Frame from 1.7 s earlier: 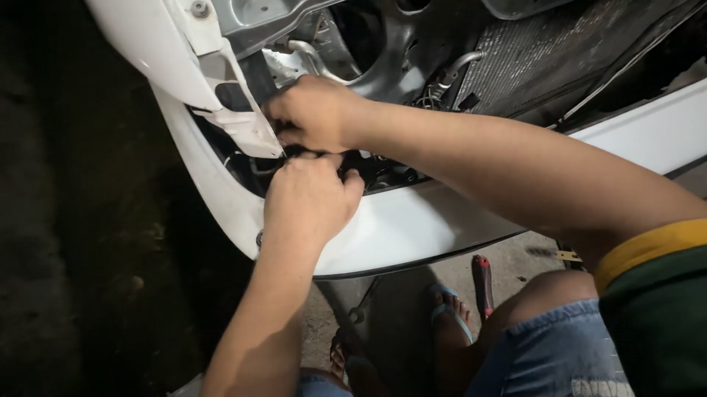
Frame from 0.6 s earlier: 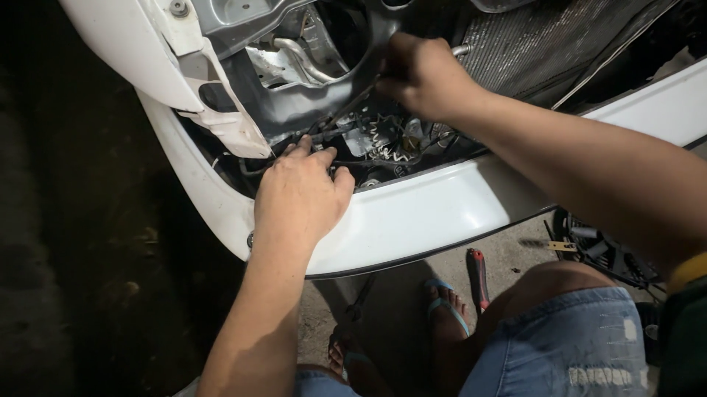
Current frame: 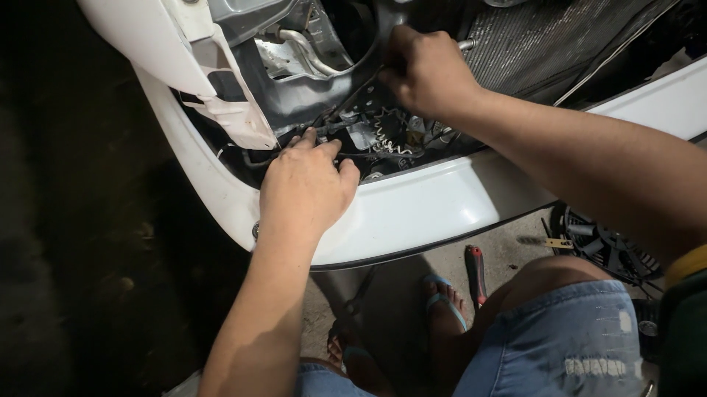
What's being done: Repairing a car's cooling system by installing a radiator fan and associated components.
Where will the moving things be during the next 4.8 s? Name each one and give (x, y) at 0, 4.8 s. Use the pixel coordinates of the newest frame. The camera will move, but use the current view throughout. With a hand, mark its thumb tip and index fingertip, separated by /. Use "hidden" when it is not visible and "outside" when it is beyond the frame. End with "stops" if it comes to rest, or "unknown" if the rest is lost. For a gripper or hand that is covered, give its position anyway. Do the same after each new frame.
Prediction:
metal combination wrench: (353, 95) (578, 124)
right hand: (387, 74)/(392, 52) (618, 120)/(609, 114)

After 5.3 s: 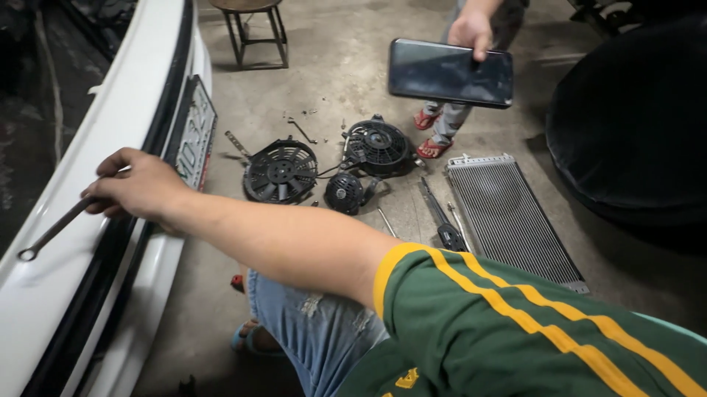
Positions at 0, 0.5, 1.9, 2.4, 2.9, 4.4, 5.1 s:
metal combination wrench: (63, 222) (58, 148) outside outside outside hidden hidden
right hand: (89, 186)/(97, 176) (50, 104)/(50, 74) outside outside outside outside outside

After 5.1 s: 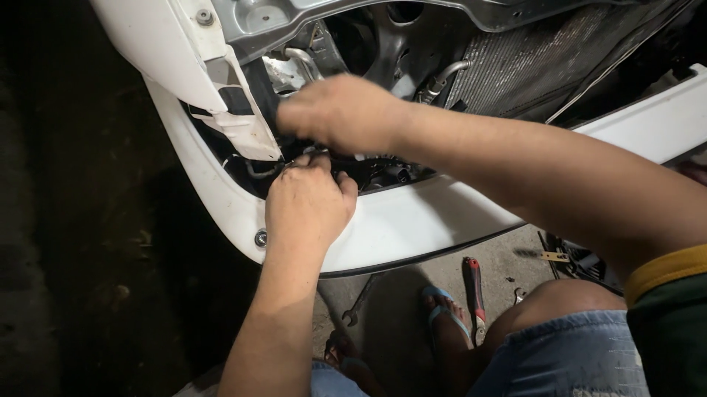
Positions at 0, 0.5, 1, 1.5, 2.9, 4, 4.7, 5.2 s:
left hand: (341, 172)/(322, 171) (338, 174)/(320, 168) (341, 174)/(324, 169) (341, 172)/(324, 164) (348, 177)/(331, 136) (344, 166)/(332, 122) (347, 170)/(336, 133) (348, 173)/(340, 147)
right hand: (299, 132)/(292, 121) (383, 84)/(390, 73) (378, 87)/(383, 76) (359, 89)/(361, 57) (496, 345)/(483, 288) (359, 185)/(358, 161) (344, 110)/(328, 73) (360, 99)/(365, 85)

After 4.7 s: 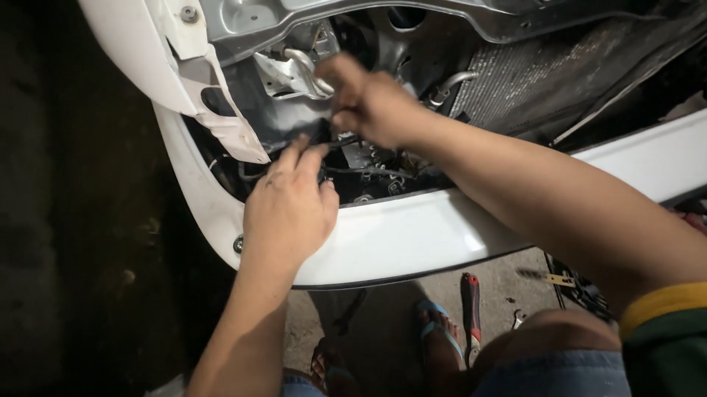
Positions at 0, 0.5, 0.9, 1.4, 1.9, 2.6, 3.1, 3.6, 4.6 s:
metal combination wrench: hidden (342, 120) (341, 118) (340, 117) (336, 118) (330, 121) (361, 122) (387, 123) (468, 127)
left hand: (328, 184)/(321, 145) (330, 187)/(325, 159) (331, 185)/(324, 160) (328, 187)/(322, 165) (327, 186)/(324, 168) (330, 184)/(327, 169) (326, 184)/(324, 168) (326, 183)/(325, 167) (335, 181)/(331, 140)
right hand: (332, 122)/(315, 84) (351, 111)/(357, 96) (349, 111)/(356, 92) (352, 106)/(360, 79) (320, 113)/(309, 92) (333, 103)/(324, 90) (381, 121)/(384, 94) (345, 104)/(345, 79) (520, 107)/(543, 102)

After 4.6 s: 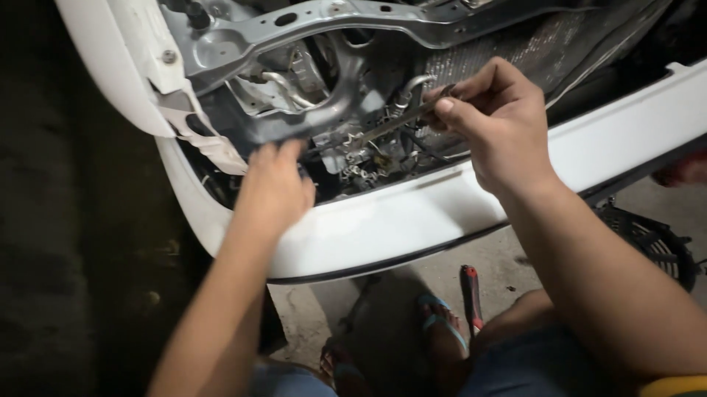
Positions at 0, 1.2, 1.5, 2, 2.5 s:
metal combination wrench: (404, 118) (437, 114) (442, 116) hidden hidden
coiled white wire with yellow connector: (356, 158) (356, 158) (361, 149) (369, 166) (379, 166)
left hand: (306, 179)/(299, 143) (330, 166)/(302, 142) (340, 103)/(347, 113) (334, 149)/(328, 123) (322, 150)/(313, 154)
right hand: (446, 95)/(466, 89) (475, 94)/(491, 91) (481, 92)/(495, 90) (425, 151)/(424, 141) (417, 163)/(415, 151)

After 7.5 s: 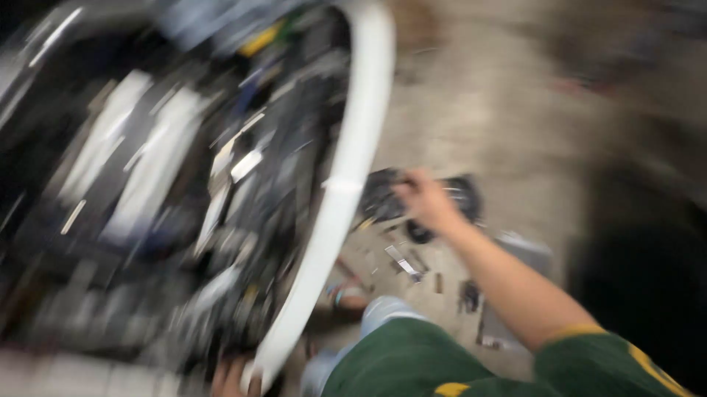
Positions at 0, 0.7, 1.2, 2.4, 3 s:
metal combination wrench: hidden (267, 282) (205, 327) hidden (152, 380)
right hand: (398, 190)/(402, 183) (281, 276)/(284, 272) (215, 314)/(211, 310) outside (145, 380)/(133, 377)

